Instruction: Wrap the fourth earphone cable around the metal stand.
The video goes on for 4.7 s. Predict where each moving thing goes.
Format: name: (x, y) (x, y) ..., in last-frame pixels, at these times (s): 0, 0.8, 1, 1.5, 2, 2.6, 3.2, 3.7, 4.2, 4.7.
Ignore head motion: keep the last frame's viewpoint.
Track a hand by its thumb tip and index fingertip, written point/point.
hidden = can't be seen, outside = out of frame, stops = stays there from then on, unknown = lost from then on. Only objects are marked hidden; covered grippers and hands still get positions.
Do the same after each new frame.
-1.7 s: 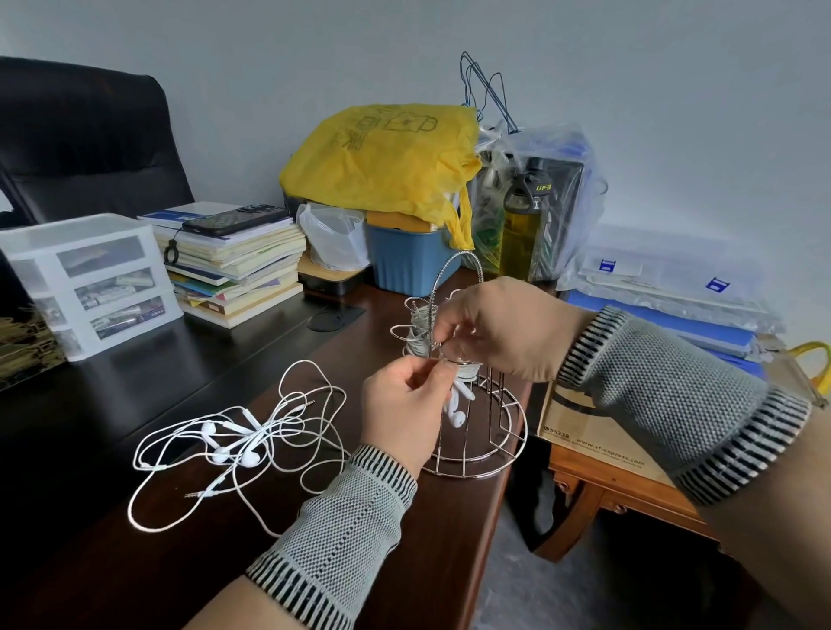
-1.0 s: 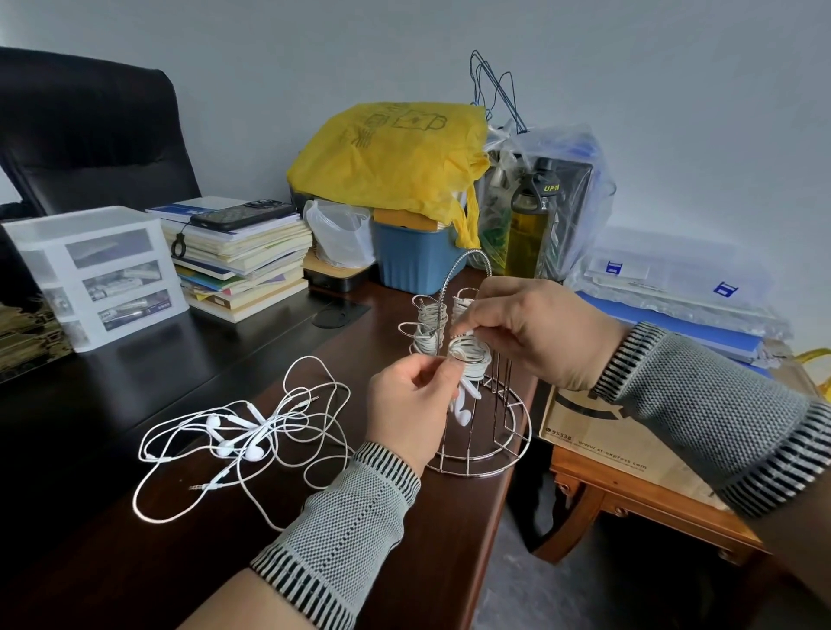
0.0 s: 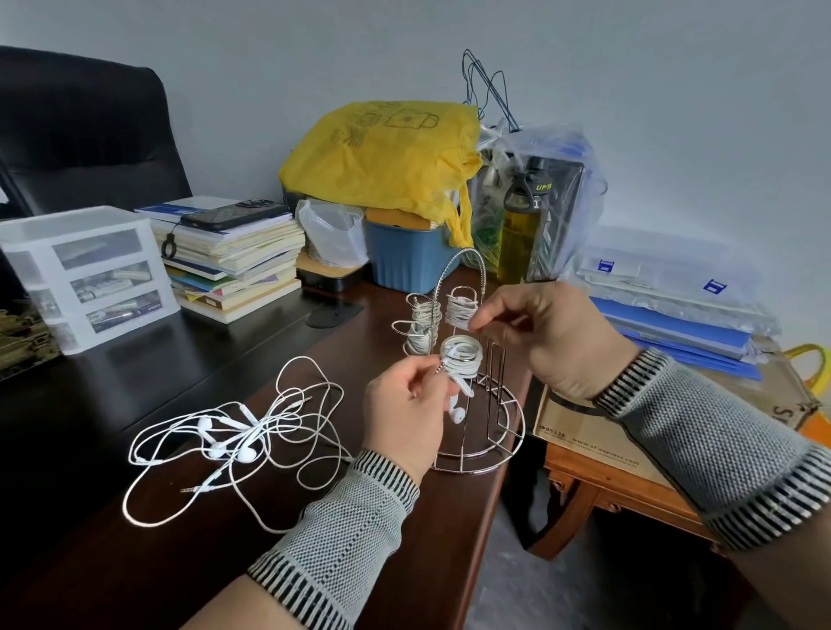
left hand: (433, 370)/(449, 361) (447, 331)/(448, 379) (456, 332)/(456, 378) (457, 331)/(453, 372) (460, 334)/(451, 363) (461, 335)/(451, 361) (417, 345)/(438, 367) (458, 357)/(456, 360) (434, 352)/(438, 367) (425, 409)/(427, 396)
right hand: (480, 325)/(468, 326) (487, 331)/(482, 401) (483, 327)/(475, 387) (476, 329)/(475, 384) (475, 327)/(484, 374) (471, 332)/(479, 358) (507, 337)/(494, 377) (470, 361)/(476, 347) (466, 355)/(469, 350) (497, 417)/(501, 382)

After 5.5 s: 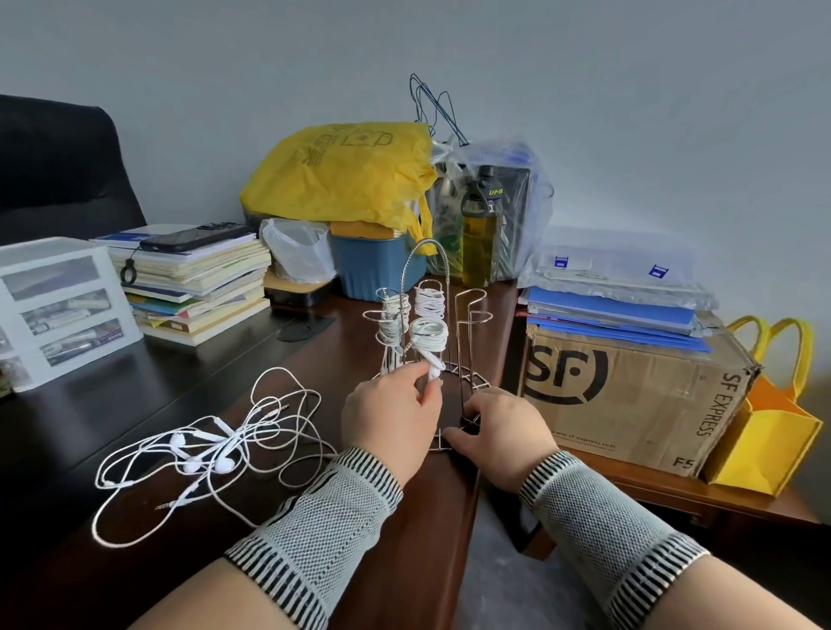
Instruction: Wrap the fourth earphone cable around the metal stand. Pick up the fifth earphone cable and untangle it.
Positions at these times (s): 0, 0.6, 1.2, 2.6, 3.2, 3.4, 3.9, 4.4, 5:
metal wire stand: (435, 364) (433, 364) (436, 347) (436, 344) stops
coiled white earphones: (428, 342) (400, 306) stops
tangled white earphones: (221, 448) (221, 448) (221, 448) (221, 448) (221, 448) (221, 448) (267, 445) (285, 464) (292, 456)
left hand: (436, 370)/(433, 374) (413, 376)/(409, 386) (402, 399)/(393, 402) (405, 409)/(397, 417) (339, 386)/(349, 371) (210, 402)/(211, 391) (238, 432)/(270, 400) (268, 425)/(276, 419) (275, 443)/(291, 431)
right hand: (440, 421)/(461, 415) (441, 439)/(455, 413) (422, 408)/(438, 405) (438, 413)/(416, 408) (393, 427)/(383, 426) (320, 422)/(311, 425) (324, 424)/(314, 426) (340, 409)/(332, 417) (328, 413)/(314, 395)

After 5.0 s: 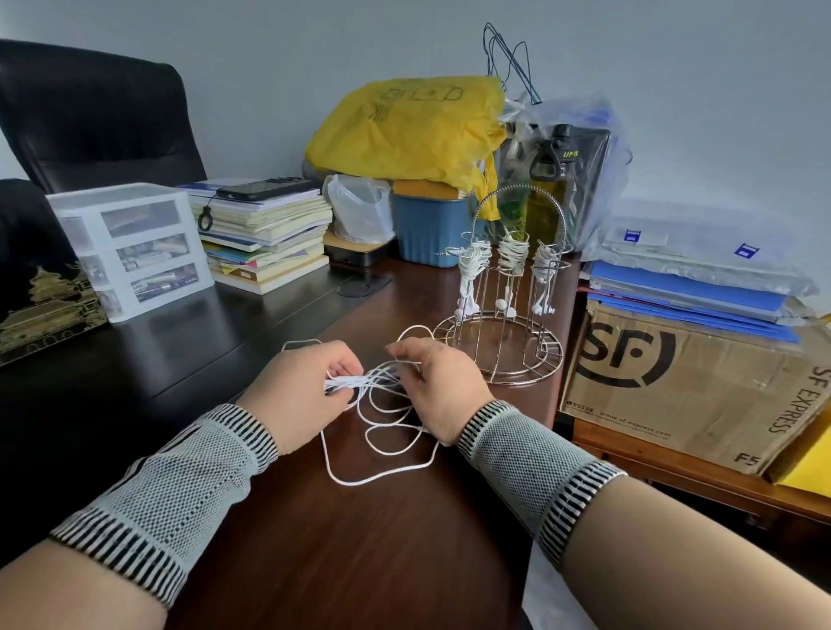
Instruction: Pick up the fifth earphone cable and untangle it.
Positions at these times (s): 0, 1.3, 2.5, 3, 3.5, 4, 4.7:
tangled white earphones: (377, 394) (375, 379) (349, 369) (353, 369) (346, 370) (331, 374) (344, 368)
left hand: (347, 386)/(363, 376) (344, 346)/(346, 346) (299, 323)/(300, 319) (316, 323)/(317, 319) (305, 316)/(308, 311) (293, 332)/(277, 307) (379, 393)/(349, 400)
right hand: (399, 363)/(384, 345) (459, 344)/(443, 333) (465, 343)/(468, 338) (439, 338)/(440, 350) (391, 371)/(397, 381) (423, 348)/(436, 350) (408, 375)/(378, 370)

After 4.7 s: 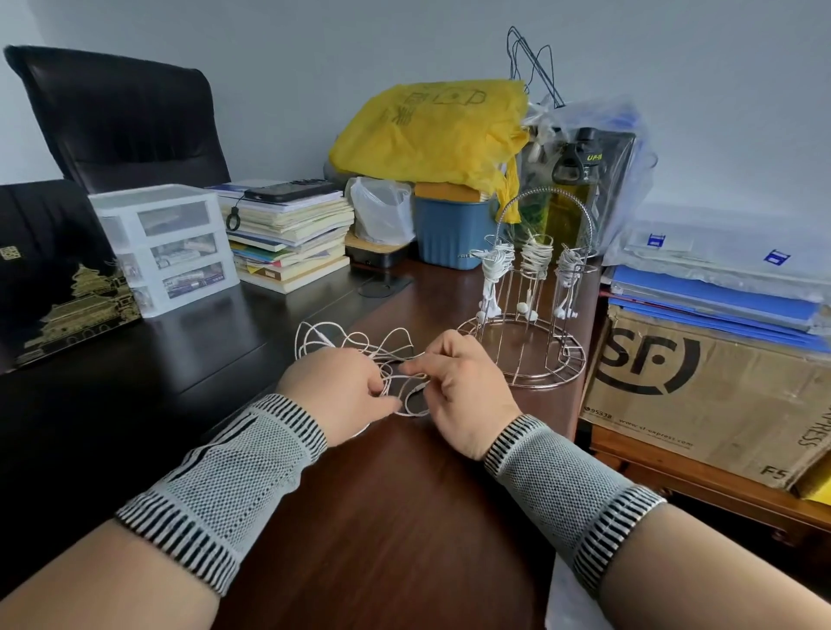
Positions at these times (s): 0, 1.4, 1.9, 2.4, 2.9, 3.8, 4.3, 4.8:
tangled white earphones: (387, 365) (435, 351) (461, 361) (428, 332) (432, 339) (437, 383) (431, 376) (427, 372)
left hand: (402, 392)/(372, 398) (408, 182)/(413, 202) (497, 285)/(473, 311) (413, 205)/(426, 231) (410, 216)/(423, 241) (392, 320)/(406, 336) (366, 312)/(383, 325) (350, 303)/(371, 314)
right hand: (432, 376)/(401, 370) (479, 251)/(485, 256) (517, 195)/(515, 197) (471, 308)/(473, 312) (484, 282)/(497, 282) (462, 355)/(466, 359) (498, 331)/(502, 354) (530, 332)/(527, 353)

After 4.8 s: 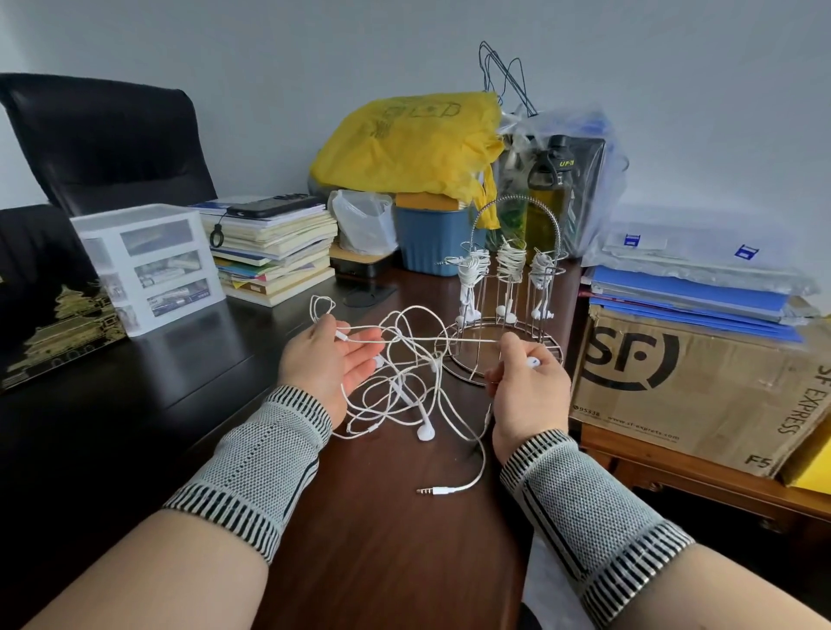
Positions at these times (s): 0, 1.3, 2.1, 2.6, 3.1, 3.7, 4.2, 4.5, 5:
tangled white earphones: (406, 377) (412, 396) (422, 358) (435, 359) (422, 352) (416, 354) (433, 389) (450, 389) (446, 381)
left hand: (329, 314)/(350, 323) (382, 308)/(399, 330) (430, 281)/(430, 276) (437, 280)/(438, 292) (385, 252)/(382, 259) (320, 294)/(319, 305) (462, 272)/(444, 295) (483, 336)/(469, 353) (448, 293)/(454, 326)
right hand: (504, 334)/(501, 355) (424, 364)/(426, 360) (444, 235)/(438, 261) (485, 229)/(479, 252) (501, 226)/(494, 252) (493, 238)/(487, 261) (473, 236)/(463, 257) (476, 227)/(466, 248) (480, 241)/(471, 272)

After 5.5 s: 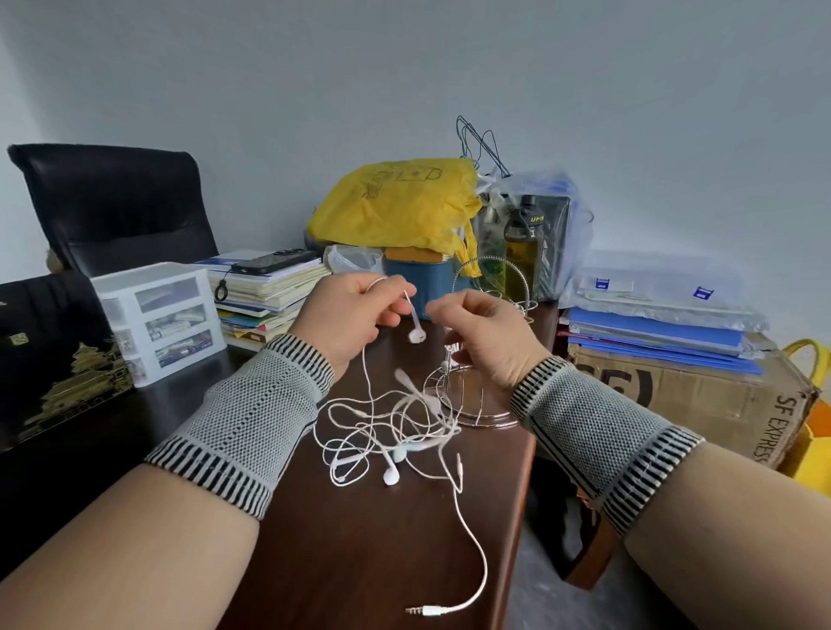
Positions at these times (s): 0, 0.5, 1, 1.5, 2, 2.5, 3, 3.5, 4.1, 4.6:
tangled white earphones: (392, 422) (395, 421) (415, 412) (449, 420) (473, 421) (466, 417) (469, 415) (449, 410) (448, 407) (459, 412)
left hand: (404, 281)/(416, 296) (415, 309)/(416, 314) (439, 304)/(440, 309) (433, 350)/(433, 360) (450, 389)/(455, 394) (485, 345)/(487, 320) (511, 361)/(491, 351) (452, 321)/(457, 328) (438, 321)/(446, 321) (441, 301)/(446, 306)
right hand: (422, 306)/(432, 316) (539, 298)/(532, 295) (472, 336)/(469, 331) (490, 290)/(466, 300) (542, 282)/(524, 305) (542, 265)/(522, 304) (556, 258)/(536, 297) (594, 307)/(581, 307) (620, 320)/(594, 315) (514, 339)/(502, 333)

